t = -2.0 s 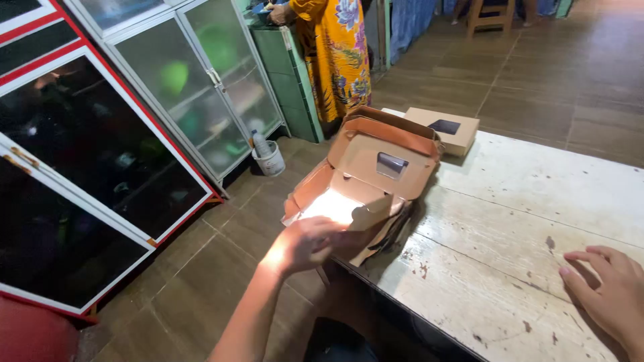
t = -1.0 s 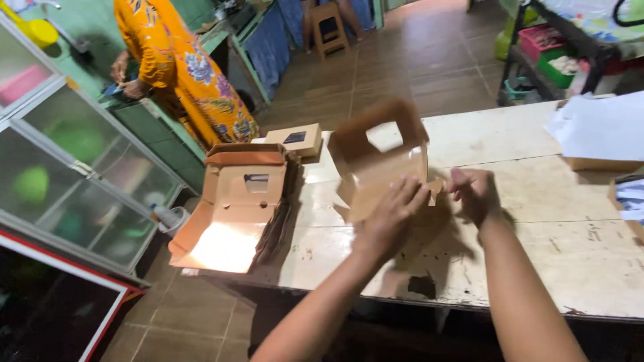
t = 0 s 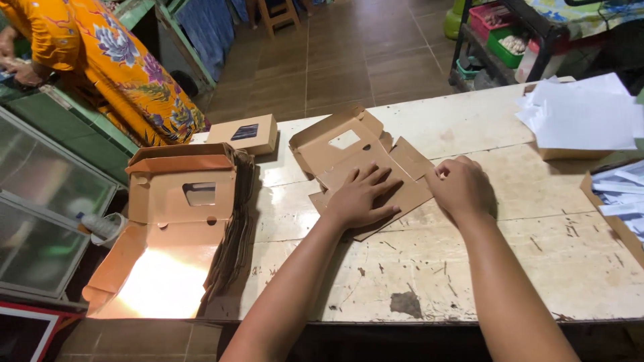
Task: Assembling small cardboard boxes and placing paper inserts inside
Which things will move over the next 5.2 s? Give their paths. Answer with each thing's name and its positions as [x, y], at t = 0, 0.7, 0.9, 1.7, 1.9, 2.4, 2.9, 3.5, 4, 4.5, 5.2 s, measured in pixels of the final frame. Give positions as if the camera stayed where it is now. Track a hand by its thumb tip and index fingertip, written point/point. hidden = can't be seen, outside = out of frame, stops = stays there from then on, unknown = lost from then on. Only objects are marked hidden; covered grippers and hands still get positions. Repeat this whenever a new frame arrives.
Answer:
brown cardboard box blank with window: [362, 169] [358, 170] [362, 169] [366, 175] [365, 178] [376, 186] [382, 203] [390, 205] [391, 209] [389, 212] [396, 214]
left hand: [400, 210]/[400, 182] [394, 205]/[385, 168] [395, 205]/[379, 166] [390, 198]/[383, 174] [390, 199]/[379, 175] [358, 183]/[343, 168] [369, 187]/[342, 175] [379, 184]/[357, 163] [377, 187]/[358, 164] [380, 189]/[361, 166] [382, 195]/[366, 168]
right hand: [431, 177]/[433, 184] [434, 177]/[427, 166] [430, 185]/[436, 147] [396, 193]/[404, 182] [409, 181]/[406, 166] [439, 192]/[427, 160] [425, 181]/[440, 184] [405, 186]/[412, 177] [426, 179]/[428, 155] [411, 185]/[404, 169] [423, 171]/[424, 153]

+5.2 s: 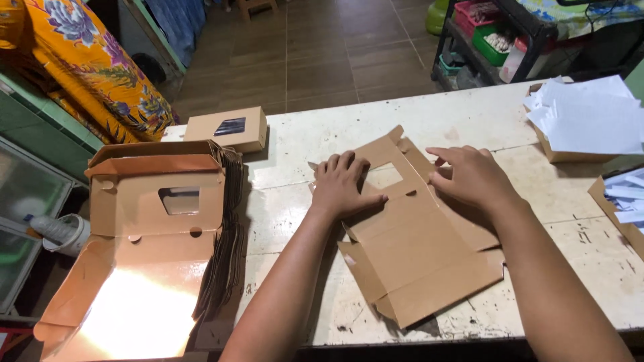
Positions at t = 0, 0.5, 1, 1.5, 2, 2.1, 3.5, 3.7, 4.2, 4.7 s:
brown cardboard box blank with window: [401, 221] [400, 231] [399, 239] [404, 247] [402, 248] [402, 250] [404, 242] stops
left hand: [387, 202]/[367, 171] [385, 206]/[372, 172] [389, 208]/[387, 174] [395, 217]/[394, 181] [386, 199]/[390, 194] [385, 198]/[390, 193] [345, 167]/[345, 145] [349, 174]/[354, 155] [361, 181]/[361, 175] [356, 177]/[362, 164]
right hand: [429, 176]/[429, 156] [431, 184]/[431, 155] [422, 169]/[418, 148] [412, 186]/[407, 168] [428, 172]/[431, 163] [429, 172]/[431, 162] [433, 170]/[436, 156] [433, 171]/[426, 150] [414, 178]/[417, 171] [425, 170]/[423, 165]

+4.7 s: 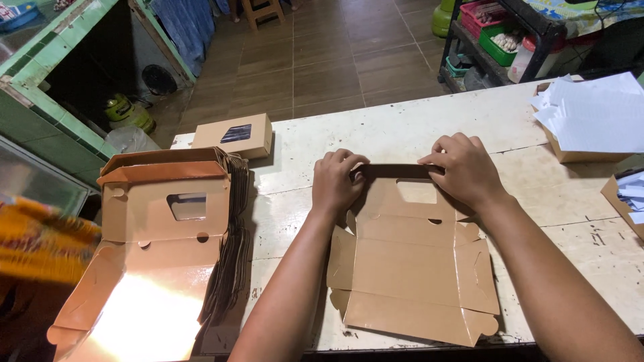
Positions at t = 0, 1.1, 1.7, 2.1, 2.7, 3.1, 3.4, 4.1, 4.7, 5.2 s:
brown cardboard box blank with window: [411, 244] [408, 242] [409, 235] [409, 237] [411, 229] [410, 222] [412, 223] [418, 214] [426, 208] [430, 205]
left hand: [360, 178]/[365, 165] [353, 170]/[342, 159] [388, 219]/[400, 188] [375, 199]/[385, 188] [361, 196]/[359, 190] [380, 196]/[379, 199] [383, 195]/[389, 176] [364, 186]/[364, 153] [373, 202]/[392, 174] [354, 178]/[360, 149]
right hand: [429, 170]/[427, 164] [402, 208]/[401, 176] [393, 218]/[413, 165] [402, 228]/[390, 187] [394, 227]/[398, 183] [394, 218]/[405, 178] [394, 218]/[405, 177] [397, 216]/[387, 188] [399, 204]/[403, 171] [400, 203]/[403, 175]

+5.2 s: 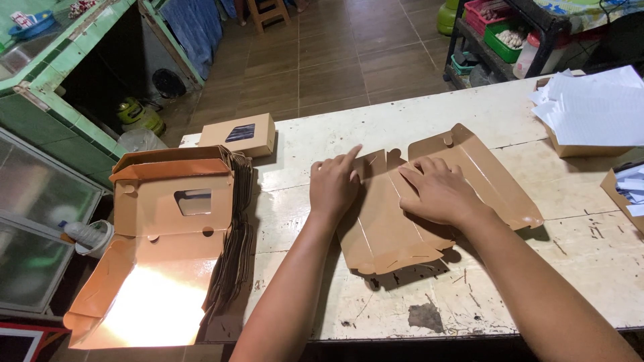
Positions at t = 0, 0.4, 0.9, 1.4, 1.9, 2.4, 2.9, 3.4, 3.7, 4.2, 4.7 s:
brown cardboard box blank with window: [428, 201] [430, 199] [433, 189] [434, 190] [426, 187] [416, 180] [401, 199] [383, 189] [383, 188] [380, 189] [373, 187]
left hand: [353, 175]/[359, 147] [350, 179]/[346, 147] [351, 180]/[348, 146] [350, 171]/[348, 146] [340, 168]/[336, 143] [386, 209]/[401, 180] [424, 262]/[428, 223] [415, 224]/[402, 191] [414, 226]/[400, 192] [413, 227]/[401, 192] [412, 249]/[403, 189]
right hand: [398, 199]/[402, 172] [395, 197]/[405, 170] [406, 188]/[419, 163] [407, 188]/[418, 166] [411, 191]/[416, 167] [420, 190]/[423, 163] [423, 182]/[442, 152] [455, 160]/[473, 139] [464, 153]/[470, 146] [469, 153]/[468, 140] [420, 170]/[424, 149]

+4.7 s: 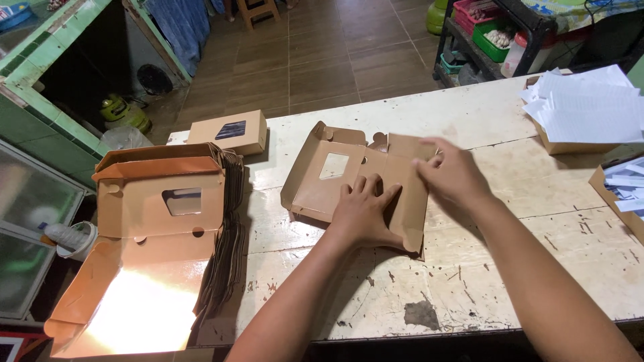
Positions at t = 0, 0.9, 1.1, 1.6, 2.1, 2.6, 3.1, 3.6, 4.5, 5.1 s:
brown cardboard box blank with window: [367, 186] [388, 184] [391, 187] [389, 182] [372, 188] [380, 185] [391, 185] [399, 177] [357, 178] [392, 178]
left hand: [407, 248]/[397, 188] [374, 210]/[388, 180] [382, 218]/[389, 188] [403, 227]/[392, 186] [369, 219]/[369, 192] [387, 215]/[383, 187] [409, 220]/[403, 187] [380, 200]/[368, 171] [374, 209]/[359, 176] [401, 211]/[374, 167]
right hand: [414, 168]/[418, 148] [458, 173]/[459, 137] [448, 157]/[463, 130] [460, 124]/[452, 117] [396, 171]/[393, 158] [417, 144]/[424, 129] [431, 154]/[430, 147] [467, 121]/[443, 139] [452, 124]/[396, 141] [505, 100]/[461, 103]

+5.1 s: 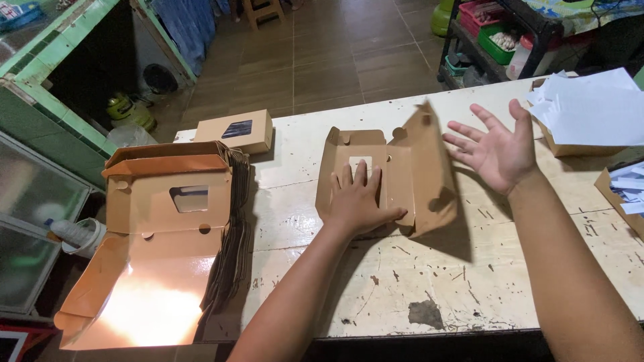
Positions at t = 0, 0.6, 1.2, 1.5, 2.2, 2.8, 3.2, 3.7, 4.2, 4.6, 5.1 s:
brown cardboard box blank with window: [397, 179] [397, 191] [385, 156] [371, 150] [347, 159] [348, 156] [349, 156] [349, 155] [349, 157] [349, 158] [350, 165]
left hand: [407, 211]/[379, 168] [399, 205]/[384, 184] [375, 183]/[385, 175] [376, 178]/[380, 159] [378, 158]/[380, 159] [372, 155]/[376, 163] [382, 167]/[386, 173] [391, 170]/[390, 174] [397, 169]/[395, 172] [397, 169]/[398, 173] [389, 180]/[396, 163]
right hand: [514, 101]/[468, 104] [453, 147]/[452, 141] [457, 135]/[449, 128] [437, 148]/[426, 144] [392, 191]/[392, 173] [423, 175]/[401, 172] [399, 175]/[404, 180] [399, 172]/[406, 177] [401, 174]/[403, 177] [398, 169]/[399, 176] [400, 169]/[402, 179]

